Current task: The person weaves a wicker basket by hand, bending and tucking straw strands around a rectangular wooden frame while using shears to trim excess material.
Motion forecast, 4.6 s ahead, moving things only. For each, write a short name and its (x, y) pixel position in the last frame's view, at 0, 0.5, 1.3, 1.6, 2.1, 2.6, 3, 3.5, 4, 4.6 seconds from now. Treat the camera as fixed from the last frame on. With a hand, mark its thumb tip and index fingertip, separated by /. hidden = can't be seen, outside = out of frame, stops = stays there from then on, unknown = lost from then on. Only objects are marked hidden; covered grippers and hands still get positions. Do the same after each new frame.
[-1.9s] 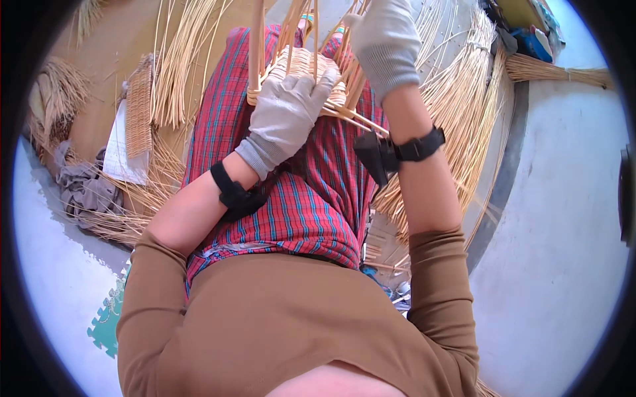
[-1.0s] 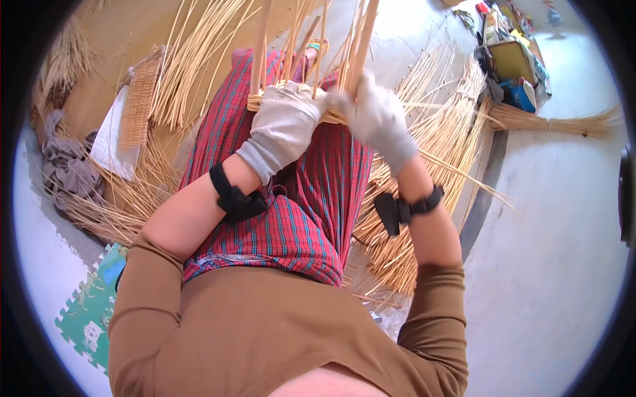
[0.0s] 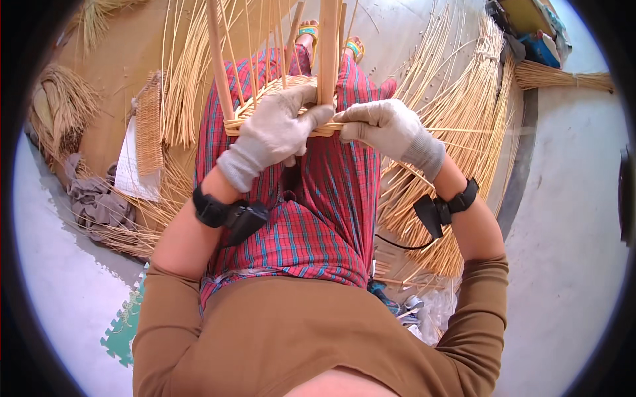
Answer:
wicker basket with wooden frame: (283, 97) (283, 98) (305, 141) (325, 120) (326, 115) (327, 116) (328, 119) (334, 116) (319, 112) (308, 107)
left hand: (334, 114)/(329, 109) (324, 132)/(328, 105) (241, 186)/(234, 170) (254, 126)/(258, 108) (260, 113)/(265, 97) (262, 117)/(265, 103) (261, 112)/(260, 102) (275, 116)/(266, 106) (282, 110)/(259, 107) (283, 104)/(257, 97)
right hand: (345, 133)/(341, 127) (325, 114)/(338, 27) (355, 155)/(359, 124) (366, 156)/(362, 135) (319, 156)/(325, 132) (328, 148)/(345, 127) (299, 78)/(319, 29) (272, 148)/(273, 92) (374, 124)/(384, 122) (287, 50)/outside

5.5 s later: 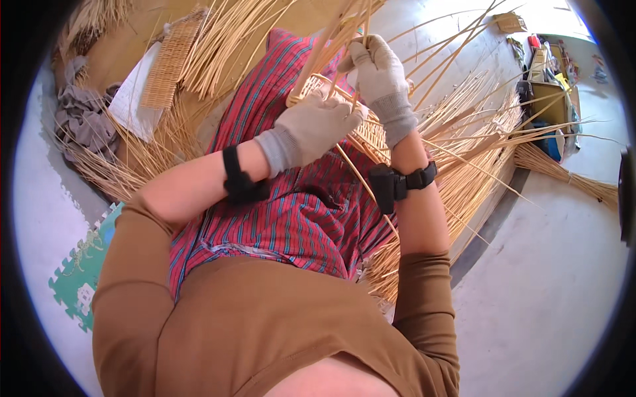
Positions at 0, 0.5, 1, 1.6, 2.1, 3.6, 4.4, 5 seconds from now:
wicker basket with wooden frame: (343, 114) (346, 117) (351, 128) (360, 137) (358, 130) (364, 135) stops
left hand: (336, 128)/(361, 112) (333, 140)/(350, 127) (330, 138)/(345, 126) (339, 142)/(346, 136) (335, 143)/(351, 130) (332, 138)/(347, 129) (327, 135)/(340, 129) (332, 131)/(344, 128)
right hand: (356, 41)/(349, 48) (361, 50)/(357, 53) (356, 118)/(356, 115) (332, 189)/(323, 176) (363, 155)/(383, 134) (351, 115)/(349, 99) (372, 178)/(357, 173) (413, 146)/(453, 118)

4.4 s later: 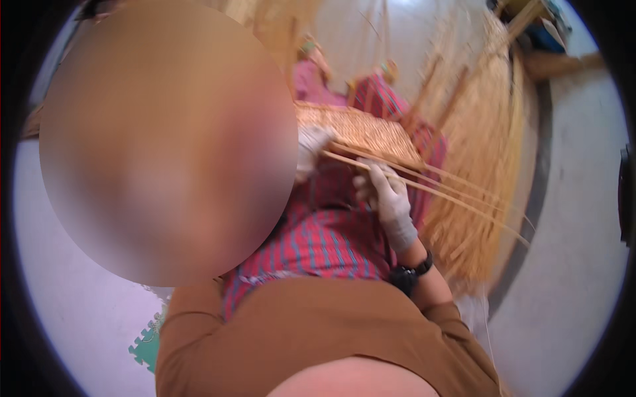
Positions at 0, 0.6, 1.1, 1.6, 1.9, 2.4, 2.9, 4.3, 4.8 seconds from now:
wicker basket with wooden frame: (353, 134) (353, 134) (344, 138) (348, 135) (339, 133) (334, 130) (345, 128) (345, 131) (348, 134)
left hand: (320, 148)/(330, 137) (322, 142)/(333, 134) (324, 145)/(332, 137) (328, 146)/(335, 139) (328, 153)/(338, 138) (348, 157)/(361, 141) (353, 152)/(361, 144) (381, 153)/(387, 147) (392, 167)/(408, 145)
right hand: (376, 168)/(362, 169) (393, 118)/(414, 70) (433, 92)/(469, 40) (426, 122)/(505, 107) (392, 99)/(416, 71) (338, 63)/(337, 74) (392, 165)/(393, 153) (455, 115)/(473, 108) (402, 58)/(397, 64)

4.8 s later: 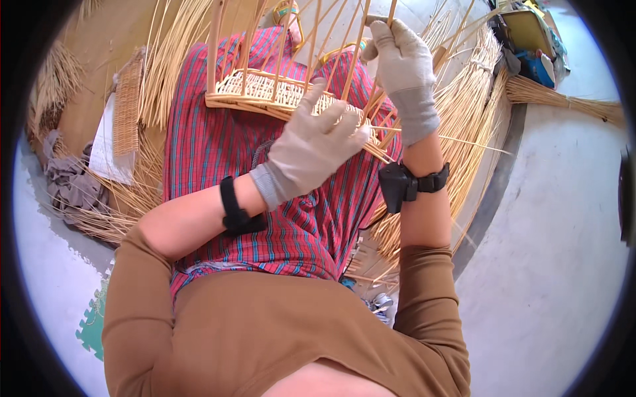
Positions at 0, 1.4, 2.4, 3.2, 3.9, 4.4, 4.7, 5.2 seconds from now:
wicker basket with wooden frame: (293, 101) (315, 113) (311, 115) (302, 107) (325, 101) (317, 99) (325, 109) (329, 106)
left hand: (340, 145)/(362, 123) (336, 136)/(369, 126) (366, 151)/(371, 143) (372, 153)/(372, 129) (288, 125)/(297, 101) (284, 121)/(288, 107) (289, 121)/(293, 109) (291, 114)/(295, 104)
right hand: (371, 25)/(365, 31) (398, 101)/(414, 77) (373, 168)/(376, 160) (386, 157)/(427, 138) (349, 144)/(358, 123) (353, 132)/(361, 102) (321, 44)/(355, 0) (322, 36)/(343, 37)

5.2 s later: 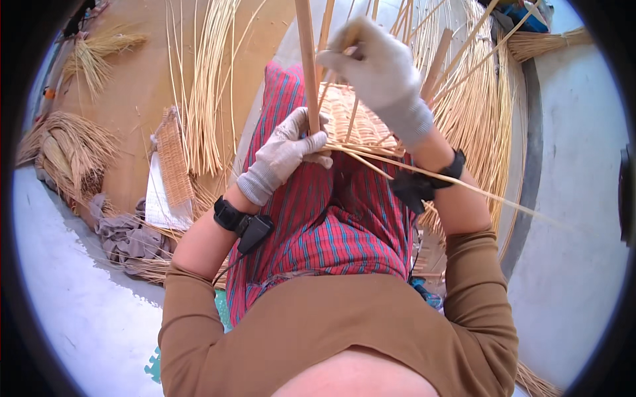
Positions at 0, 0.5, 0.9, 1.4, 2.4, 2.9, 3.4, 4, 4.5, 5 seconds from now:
wicker basket with wooden frame: (356, 117) (352, 125) (352, 121) (345, 126) (404, 131) (399, 121) (381, 121) (374, 109) (365, 98) (372, 107)
long straw strand: hidden hidden hidden hidden hidden (202, 58) (498, 103) (468, 231) (421, 243) (389, 262)
left hand: (325, 133)/(326, 123) (318, 131)/(324, 121) (325, 132)/(327, 122) (303, 108)/(334, 124) (214, 172)/(202, 174) (228, 114)/(243, 115) (380, 125)/(388, 113) (351, 181)/(353, 167) (335, 142)/(338, 131) (349, 158)/(352, 149)
right hand: (327, 59)/(345, 54) (412, 175)/(414, 175) (387, 151)/(377, 143) (369, 157)/(374, 124) (433, 162)/(441, 148) (446, 140)/(448, 114) (435, 111)/(429, 90) (418, 196)/(407, 178) (402, 200)/(391, 177) (389, 190)/(386, 179)

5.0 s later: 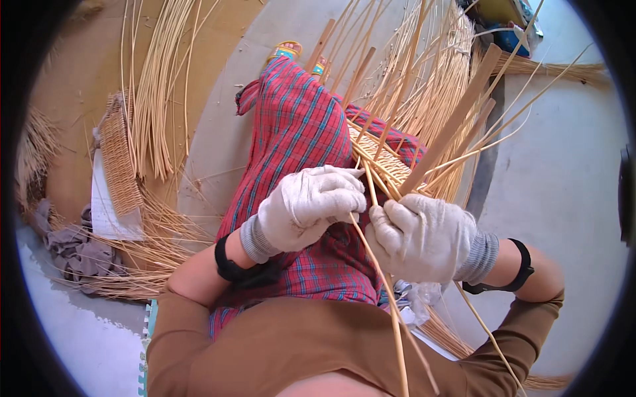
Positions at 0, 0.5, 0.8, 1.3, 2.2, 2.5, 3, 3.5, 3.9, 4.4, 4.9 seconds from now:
wicker basket with wooden frame: (380, 159) (375, 157) (385, 165) (398, 174) (401, 170) (397, 168) (385, 168) (389, 175) (376, 162) (366, 162) (359, 166)
long straw strand: (394, 313) (402, 301) (403, 318) (436, 321) (444, 287) (444, 287) (437, 196) (461, 198) (453, 172) (479, 164) (509, 153)
left hand: (352, 213)/(357, 205) (315, 184)/(336, 189) (385, 161)/(394, 150) (409, 183)/(402, 176) (367, 216)/(388, 195) (364, 215)/(384, 194) (355, 219)/(365, 204) (371, 203)/(361, 192) (358, 186)/(349, 178) (342, 175)/(335, 169) (339, 172)/(333, 167)
right hand: (388, 245)/(388, 239) (375, 212)/(380, 201) (382, 291)/(387, 268) (397, 280)/(405, 261) (393, 256)/(399, 231) (393, 262)/(398, 247) (401, 204)/(391, 195) (388, 200)/(384, 187) (373, 187)/(383, 176) (364, 155)/(367, 91) (402, 201)/(439, 177)

